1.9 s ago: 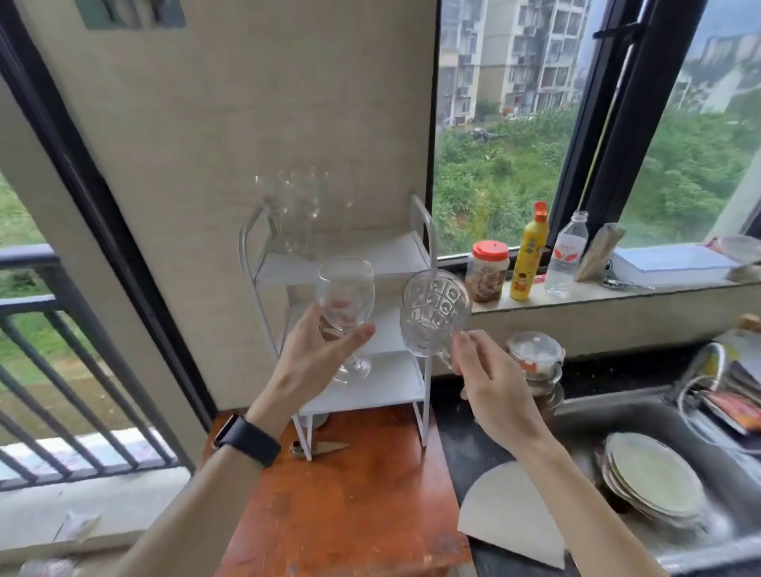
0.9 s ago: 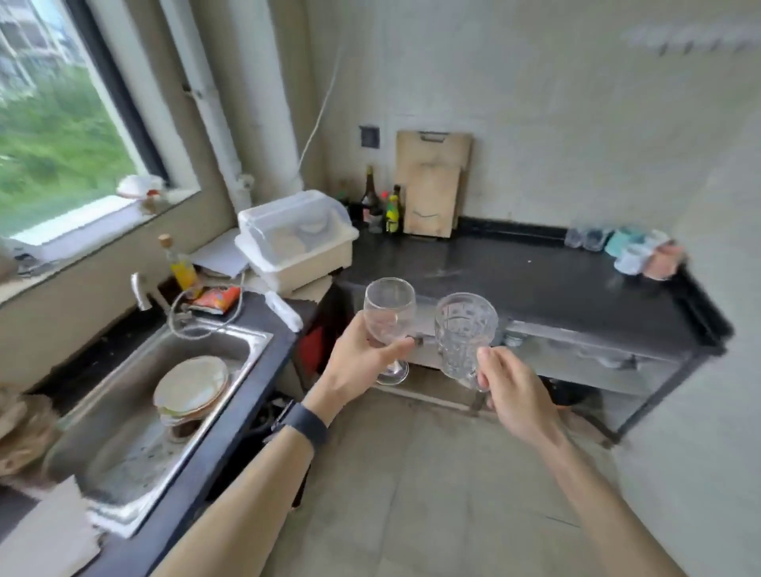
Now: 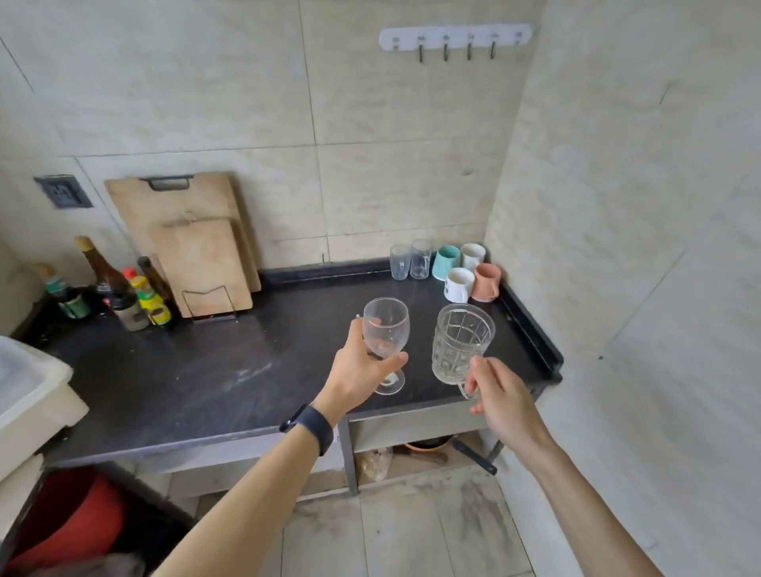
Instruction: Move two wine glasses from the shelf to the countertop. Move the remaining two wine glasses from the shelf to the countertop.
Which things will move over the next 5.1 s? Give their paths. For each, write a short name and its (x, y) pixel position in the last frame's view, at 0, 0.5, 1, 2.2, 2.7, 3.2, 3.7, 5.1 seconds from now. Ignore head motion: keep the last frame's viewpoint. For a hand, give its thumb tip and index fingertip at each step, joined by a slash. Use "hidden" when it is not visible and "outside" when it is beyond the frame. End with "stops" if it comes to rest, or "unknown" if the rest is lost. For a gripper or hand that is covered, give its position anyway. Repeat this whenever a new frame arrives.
clear wine glass: (385, 339) (409, 308) (408, 278) (410, 266) (411, 269) (411, 269) hidden hidden
patterned glass mug: (461, 345) (448, 307) (436, 280) (430, 274) (431, 250) hidden hidden hidden
left hand: (404, 354)/(380, 328) (420, 325)/(405, 306) (418, 291)/(403, 280) (414, 283)/(402, 267) (399, 277)/(392, 275) (305, 217)/(299, 210) outside unknown
right hand: (476, 358)/(473, 390) (457, 315)/(453, 333) (440, 291)/(434, 299) (431, 281)/(431, 289) (436, 262)/(430, 262) (354, 188)/(342, 188) (77, 385)/(17, 390) unknown

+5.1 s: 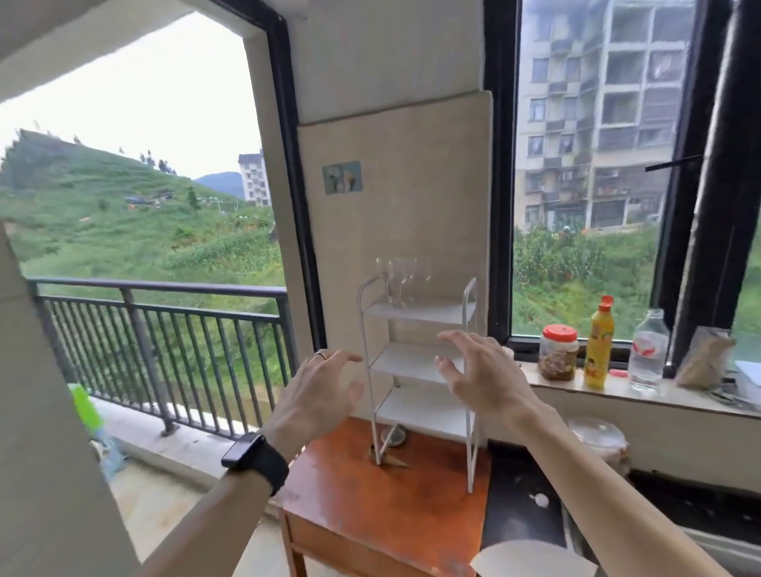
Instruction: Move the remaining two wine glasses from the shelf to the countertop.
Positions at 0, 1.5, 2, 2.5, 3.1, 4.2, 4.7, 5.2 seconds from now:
clear wine glass: (401, 282) (393, 274) (385, 271) (403, 327) outside hidden hidden hidden
clear wine glass: (421, 278) (422, 274) (421, 269) (432, 340) outside hidden hidden hidden
left hand: (361, 376)/(362, 354) (401, 285)/(394, 280) (398, 282)/(390, 276) (418, 344)/(418, 332) outside unknown
right hand: (439, 356)/(440, 331) (411, 278)/(430, 273) (408, 272)/(422, 269) (426, 352)/(443, 341) outside unknown

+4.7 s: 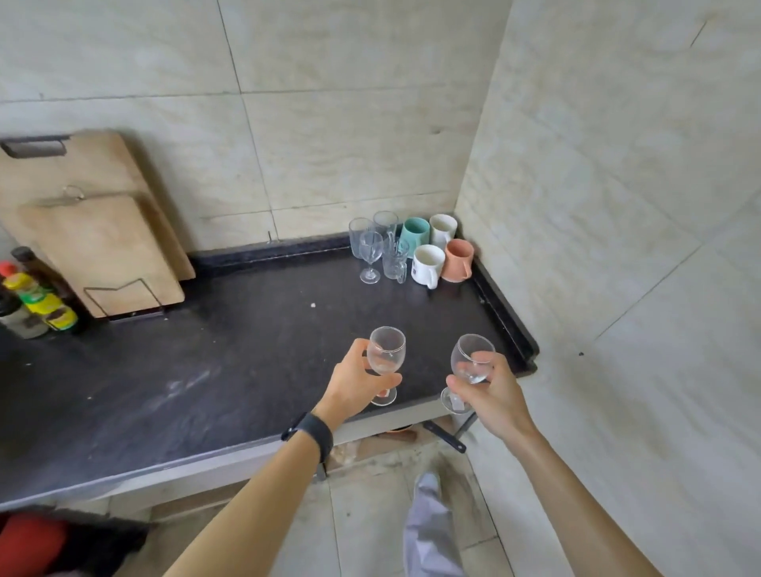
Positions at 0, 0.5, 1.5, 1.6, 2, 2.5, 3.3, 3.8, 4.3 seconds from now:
clear wine glass: (385, 360) (441, 294) (450, 284) stops
clear wine glass: (470, 368) (478, 280) stops
left hand: (399, 377)/(381, 354) (453, 302)/(440, 287) (455, 285)/(448, 274) (456, 284)/(448, 274) (453, 290)/(443, 276) (378, 320)/(363, 309) unknown
right hand: (447, 379)/(469, 359) (466, 288)/(478, 275) (463, 282)/(474, 271) (464, 282)/(474, 271) (467, 294)/(479, 286) (410, 315)/(406, 315) unknown

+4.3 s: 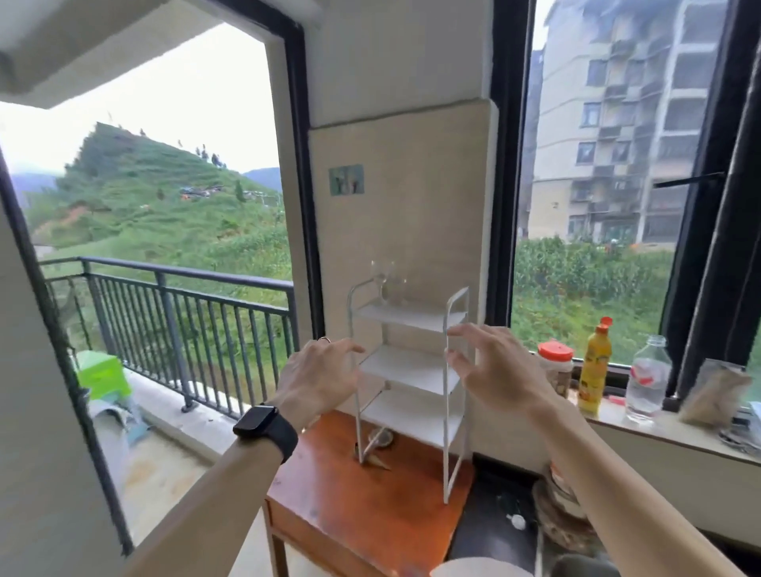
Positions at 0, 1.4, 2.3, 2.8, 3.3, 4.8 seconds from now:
clear wine glass: (380, 280) (380, 278) (407, 328) outside hidden hidden
clear wine glass: (398, 281) (398, 279) (430, 341) outside hidden hidden
left hand: (360, 363)/(368, 344) (379, 291)/(383, 286) (404, 340)/(409, 328) outside unknown
right hand: (449, 348)/(446, 326) (387, 282)/(399, 279) (411, 340)/(434, 329) outside unknown

